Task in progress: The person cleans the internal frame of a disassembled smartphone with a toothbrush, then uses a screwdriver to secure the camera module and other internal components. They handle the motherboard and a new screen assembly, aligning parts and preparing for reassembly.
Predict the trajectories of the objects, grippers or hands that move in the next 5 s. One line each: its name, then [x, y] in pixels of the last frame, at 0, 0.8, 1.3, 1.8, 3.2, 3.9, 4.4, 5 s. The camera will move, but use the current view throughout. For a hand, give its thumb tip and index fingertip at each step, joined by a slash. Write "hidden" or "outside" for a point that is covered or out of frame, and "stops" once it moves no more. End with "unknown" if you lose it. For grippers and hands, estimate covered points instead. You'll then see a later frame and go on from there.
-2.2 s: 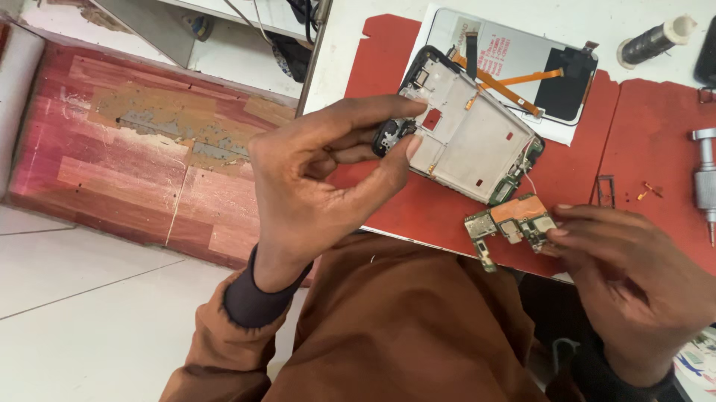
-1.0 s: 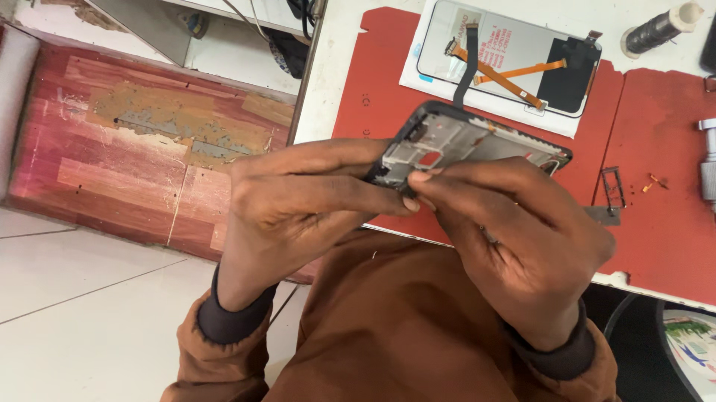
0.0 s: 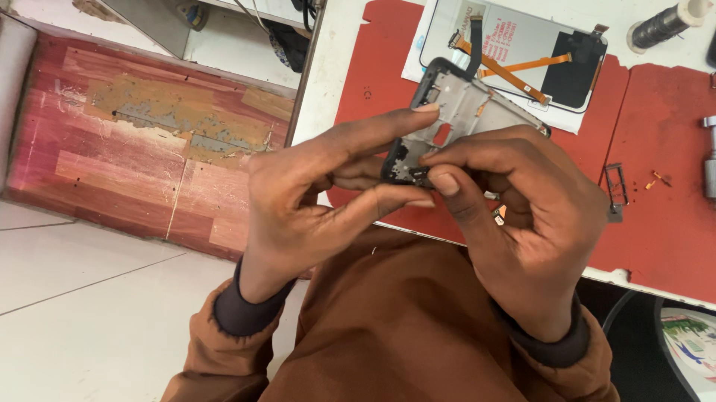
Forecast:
silver phone frame with black rim: [475, 128] [483, 124] [475, 125] [476, 125] [440, 126] [444, 123] stops
green motherboard with copper foil: [500, 214] [500, 214] [500, 214] [500, 214] [500, 214] [540, 226] stops
left hand: [408, 193]/[403, 120] [417, 186]/[426, 122] [406, 178]/[409, 107] [410, 180]/[414, 108] [350, 99]/[358, 55] [370, 103]/[360, 54] [371, 103]/[364, 60] [368, 101]/[371, 81]
right hand: [442, 170]/[448, 158] [432, 154]/[456, 144] [422, 167]/[441, 144] [420, 166]/[441, 145] [548, 259]/[597, 200] [516, 264]/[560, 199] [575, 253]/[557, 211] [571, 238]/[587, 221]

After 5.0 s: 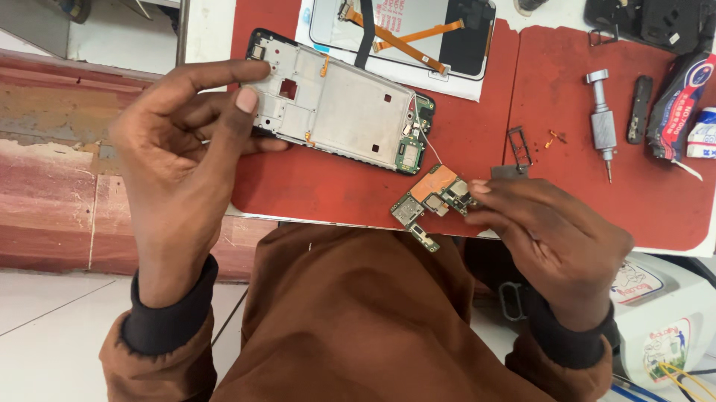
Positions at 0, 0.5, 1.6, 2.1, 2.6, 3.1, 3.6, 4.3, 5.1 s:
silver phone frame with black rim: [339, 103] [314, 105] [352, 164] [345, 169] [330, 166] stops
green motherboard with copper foil: [432, 202] [464, 228] [441, 262] [419, 229] [420, 226] [402, 220] [401, 205] [391, 204] [371, 223]
left hand: [245, 89]/[249, 67] [189, 99]/[145, 53] [297, 93]/[297, 59] [298, 109]/[302, 82] [333, 192]/[337, 161] [379, 239]/[392, 199] [351, 231]/[358, 208] [348, 211]/[346, 202] [339, 222]/[337, 221]
right hand: [482, 206]/[492, 187] [518, 253]/[546, 260] [503, 304]/[525, 293] [470, 248]/[482, 244] [472, 241]/[488, 247] [447, 248]/[463, 249] [594, 159]/[630, 147] outside [644, 129]/outside

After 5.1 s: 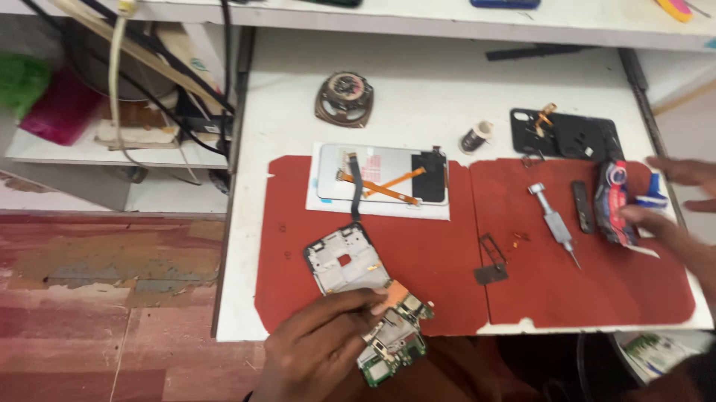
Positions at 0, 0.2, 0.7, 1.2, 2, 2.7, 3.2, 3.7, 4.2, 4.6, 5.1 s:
green motherboard with copper foil: [396, 318] [394, 315] [394, 307] [387, 324] [401, 342] [391, 339] [393, 340] [389, 346] [382, 345] [391, 346] [391, 350]
yellow and pink toothbrush: [675, 8] [675, 8] [593, 154] [527, 273] [470, 332] [558, 346] [474, 341] [461, 344] [470, 339] [491, 336] [457, 341]
left hand: [371, 321]/[369, 320] [362, 323]/[367, 316] [369, 315]/[365, 309] [374, 325]/[351, 330] [383, 331]/[380, 315] [381, 326]/[364, 339] [387, 331]/[375, 334] [381, 332]/[372, 332] [373, 326]/[369, 321] [390, 329]/[363, 344] [389, 332]/[374, 334]
right hand: [595, 214]/[630, 169] [587, 211]/[616, 168] [585, 263]/[592, 223] [579, 320]/[562, 279] [528, 364]/[501, 317] [614, 366]/[591, 335] [538, 379]/[507, 331] [535, 376]/[494, 331] [531, 362]/[502, 321] [539, 360]/[517, 318] [510, 359]/[490, 322]

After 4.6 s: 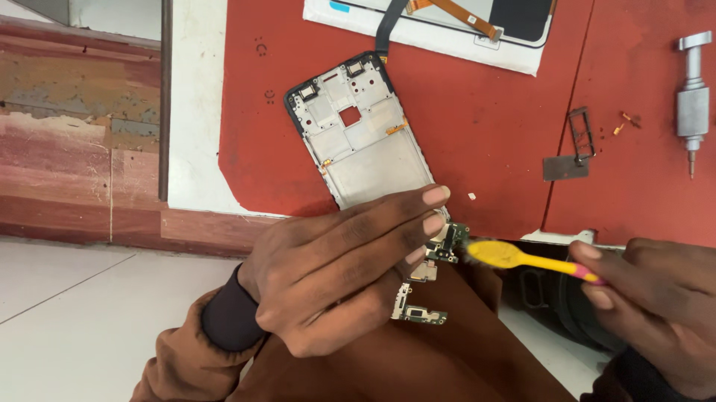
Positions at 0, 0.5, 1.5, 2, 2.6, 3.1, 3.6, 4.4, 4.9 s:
green motherboard with copper foil: [424, 268] [424, 275] [432, 272] [430, 274] [424, 272] [419, 261] [423, 271] [412, 274] [407, 264]
yellow and pink toothbrush: [554, 265] [509, 266] [536, 269] [569, 281] [504, 277] [514, 270] [691, 224] [638, 199] [648, 224]
left hand: [425, 246]/[383, 258] [425, 250]/[402, 250] [419, 249]/[398, 253] [415, 257]/[386, 267] [400, 243]/[378, 253] [407, 222]/[385, 240] [415, 245]/[389, 253] [413, 250]/[392, 263] [381, 266]/[386, 236]
right hand: [582, 286]/[577, 239] [548, 280]/[542, 239] [593, 302]/[574, 268] [598, 299]/[595, 268] [552, 299]/[543, 257] [556, 287]/[546, 244] [661, 273]/[672, 252] [639, 245]/[651, 236] [469, 152]/[477, 122]

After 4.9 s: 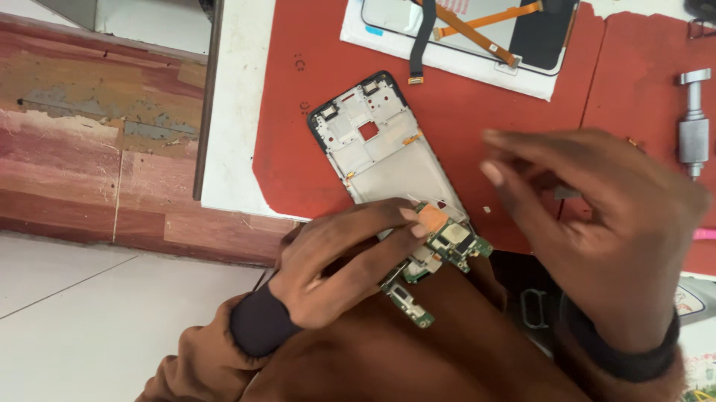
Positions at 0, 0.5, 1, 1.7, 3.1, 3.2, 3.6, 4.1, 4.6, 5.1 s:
green motherboard with copper foil: [431, 255] [422, 245] [420, 245] [411, 243] [422, 239] [421, 238] [423, 233] [421, 234] [383, 216] [381, 125]
left hand: [404, 258]/[415, 226] [396, 242]/[405, 216] [385, 238]/[404, 211] [389, 227]/[398, 204] [395, 224]/[402, 207] [393, 224]/[402, 205] [395, 221]/[403, 202] [396, 221]/[402, 203] [409, 217]/[374, 191] [372, 188]/[296, 107]
right hand: [492, 156]/[501, 129] [430, 164]/[409, 135] [452, 137]/[440, 101] [415, 141]/[405, 122] [416, 132]/[409, 122] [411, 135]/[407, 120] [422, 135]/[423, 115] [412, 143]/[415, 115] [475, 189]/[438, 140] [439, 111]/[440, 84]

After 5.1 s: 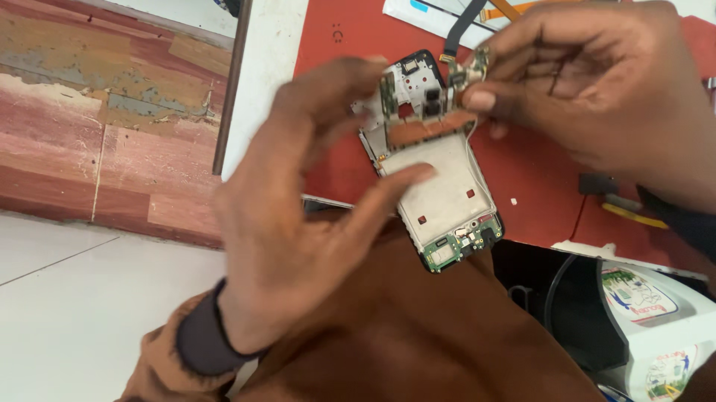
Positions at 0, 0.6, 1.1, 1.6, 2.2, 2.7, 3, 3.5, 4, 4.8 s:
green motherboard with copper foil: [431, 103] [419, 104] [417, 108] [415, 109] [411, 106] [408, 112] [408, 114] [408, 118] [406, 116] [406, 123]
left hand: [425, 165]/[364, 73] [373, 125]/[380, 76] [367, 110]/[380, 71] [372, 129]/[373, 76] [395, 151]/[379, 99] [397, 171]/[391, 81] [404, 168]/[401, 99] [406, 172]/[393, 108] [399, 168]/[383, 85] [400, 213]/[396, 175]
right hand: [482, 94]/[483, 67] [466, 78]/[453, 32] [467, 77]/[445, 34] [450, 84]/[448, 41] [441, 91]/[437, 42] [441, 96]/[423, 60] [437, 97]/[427, 61] [441, 98]/[427, 66] [436, 113]/[420, 93] [446, 105]/[427, 62]

